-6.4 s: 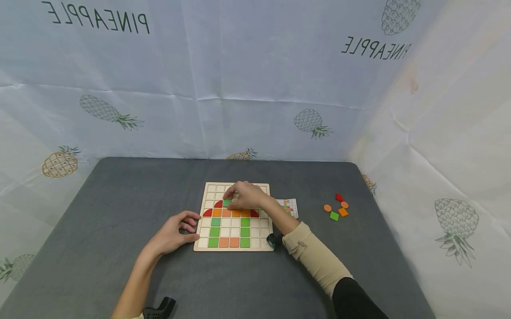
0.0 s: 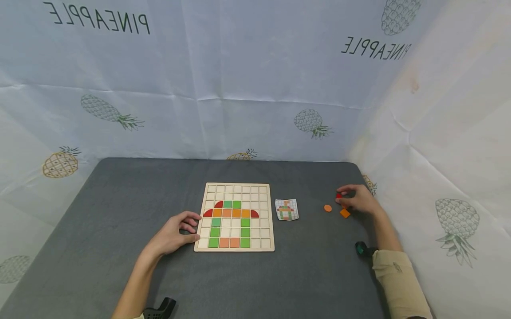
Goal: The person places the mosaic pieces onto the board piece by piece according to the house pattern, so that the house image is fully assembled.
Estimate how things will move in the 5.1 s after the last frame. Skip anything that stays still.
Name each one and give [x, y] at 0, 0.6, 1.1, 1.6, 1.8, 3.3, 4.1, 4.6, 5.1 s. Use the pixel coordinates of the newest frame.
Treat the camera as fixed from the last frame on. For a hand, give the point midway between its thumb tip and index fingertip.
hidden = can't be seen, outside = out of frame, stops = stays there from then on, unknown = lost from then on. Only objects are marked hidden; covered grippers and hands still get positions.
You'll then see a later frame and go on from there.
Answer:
red quarter-circle tile: [339, 195] [338, 193] [308, 186] [267, 194] [254, 201] [245, 205] stops
orange square tile: [345, 214] [345, 214] [345, 214] [345, 214] [345, 214] [345, 214] [345, 214] [345, 213] [335, 207]
right hand: [339, 197] [335, 196] [306, 189] [264, 198] [250, 205] [279, 190] [336, 207] [344, 214] [336, 209]

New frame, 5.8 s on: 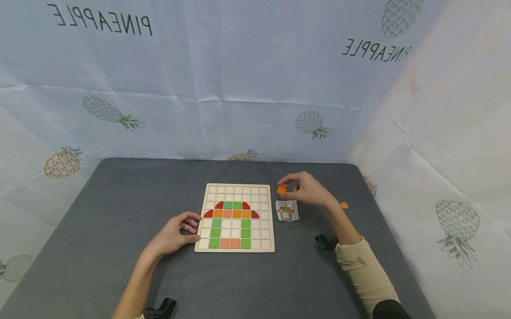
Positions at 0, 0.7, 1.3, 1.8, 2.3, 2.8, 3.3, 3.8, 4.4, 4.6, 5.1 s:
orange square tile: [282, 191] [242, 194] [238, 198] stops
orange round tile: [328, 209] [328, 209] [328, 209] [328, 209] [328, 209] [328, 209] [312, 201] [278, 189] [241, 189] stops
right hand: [281, 194] [239, 197] [237, 201] [268, 193] [315, 204] [327, 212] [312, 204] [276, 191] [237, 191] [235, 191] [257, 187]

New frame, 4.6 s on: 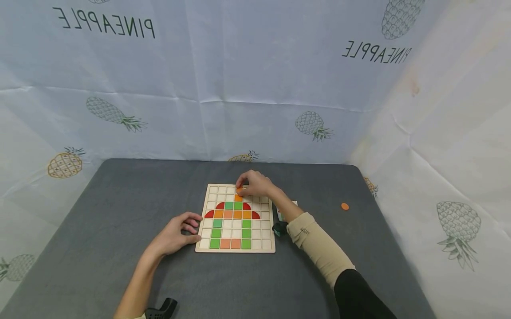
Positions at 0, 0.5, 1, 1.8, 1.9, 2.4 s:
right hand: [236, 192] [258, 187] [315, 197] [343, 208] [342, 208] unknown

